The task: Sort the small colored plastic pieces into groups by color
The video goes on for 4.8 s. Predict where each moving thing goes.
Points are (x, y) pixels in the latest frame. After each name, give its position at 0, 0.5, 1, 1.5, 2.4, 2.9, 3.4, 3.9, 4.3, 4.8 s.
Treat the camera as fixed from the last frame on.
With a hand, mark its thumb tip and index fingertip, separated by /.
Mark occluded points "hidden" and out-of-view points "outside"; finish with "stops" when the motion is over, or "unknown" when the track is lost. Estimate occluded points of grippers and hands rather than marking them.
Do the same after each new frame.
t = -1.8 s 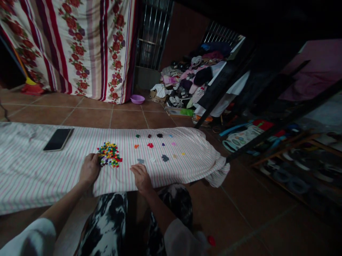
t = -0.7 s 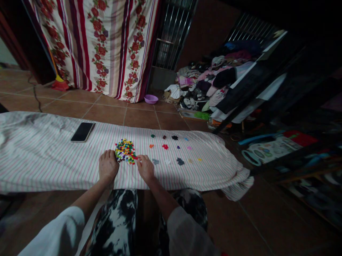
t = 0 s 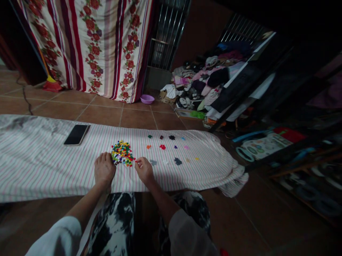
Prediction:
small red plastic piece: (135, 160) (152, 151) (165, 147) (164, 147) hidden hidden hidden hidden hidden hidden
small green plastic piece: hidden hidden hidden hidden hidden hidden (132, 157) (133, 155) (148, 142) (152, 137)
right hand: (137, 163)/(136, 163) (153, 153)/(150, 151) (167, 146)/(164, 145) (165, 146)/(162, 146) (155, 155)/(151, 153) (137, 162)/(133, 158) (135, 160)/(131, 157) (136, 157)/(132, 155) (150, 144)/(147, 142) (154, 138)/(152, 138)

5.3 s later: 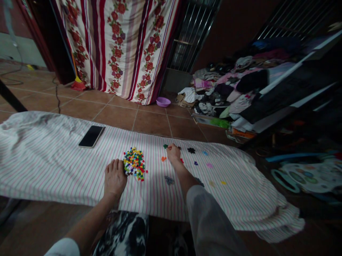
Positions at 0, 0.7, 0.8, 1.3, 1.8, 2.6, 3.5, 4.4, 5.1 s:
small red plastic piece: (147, 171) (147, 171) (147, 171) (145, 174) (149, 171) (169, 165) (184, 162) hidden hidden
right hand: (169, 149)/(167, 148) (163, 157)/(160, 155) (157, 162)/(154, 160) (146, 175)/(143, 173) (150, 175)/(147, 170) (170, 168)/(167, 163) (185, 164)/(181, 160) (177, 163)/(173, 158) (142, 181)/(145, 179)

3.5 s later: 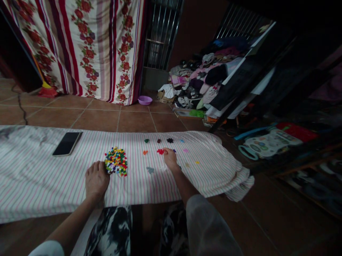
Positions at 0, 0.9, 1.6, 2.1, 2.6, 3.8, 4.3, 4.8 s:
small red plastic piece: hidden hidden hidden hidden (127, 173) (131, 165) (162, 152) (164, 153)
left hand: (106, 169)/(105, 164) (106, 169)/(105, 165) (106, 169)/(104, 164) (103, 171)/(103, 164) (95, 159)/(96, 157) (98, 170)/(100, 164) (99, 171)/(97, 171) (98, 171)/(97, 169)
right hand: (165, 153)/(161, 150) (156, 153)/(152, 149) (125, 176)/(128, 174) (125, 176)/(127, 174) (128, 176)/(129, 175) (131, 167)/(131, 167) (163, 154)/(162, 153) (165, 155)/(164, 154)

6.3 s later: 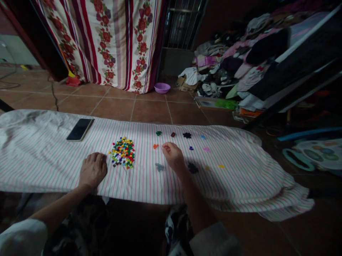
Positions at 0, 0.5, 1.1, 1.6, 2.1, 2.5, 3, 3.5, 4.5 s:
small green plastic piece: hidden hidden hidden hidden (133, 156) (134, 154) (150, 146) (182, 145) (163, 133)
right hand: (164, 148)/(163, 149) (137, 158)/(134, 158) (134, 157)/(133, 155) (137, 156)/(133, 154) (135, 156)/(134, 156) (135, 156)/(135, 155) (151, 148)/(151, 149) (182, 146)/(183, 147) (165, 134)/(164, 134)

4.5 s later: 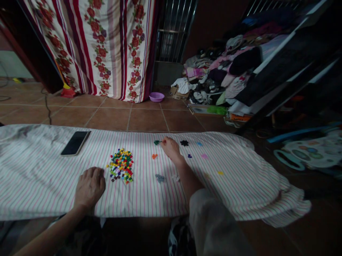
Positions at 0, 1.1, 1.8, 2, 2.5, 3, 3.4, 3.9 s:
small red plastic piece: hidden hidden hidden hidden hidden (128, 167) (130, 165) (140, 156)
right hand: (163, 143)/(162, 143) (181, 153)/(179, 150) (177, 156)/(175, 153) (175, 152)/(173, 150) (135, 170)/(129, 169) (133, 170)/(129, 170) (133, 169)/(130, 167) (142, 159)/(138, 158)

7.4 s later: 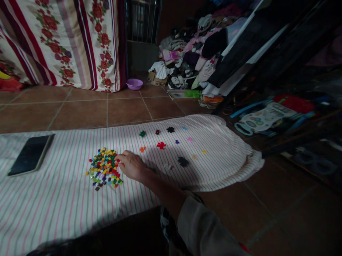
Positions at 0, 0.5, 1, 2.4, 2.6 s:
small red plastic piece: (118, 161) (118, 161) (120, 157) (162, 142) (162, 143)
right hand: (120, 163)/(114, 161) (119, 163)/(116, 164) (122, 159)/(118, 158) (166, 144)/(159, 143) (166, 143)/(159, 142)

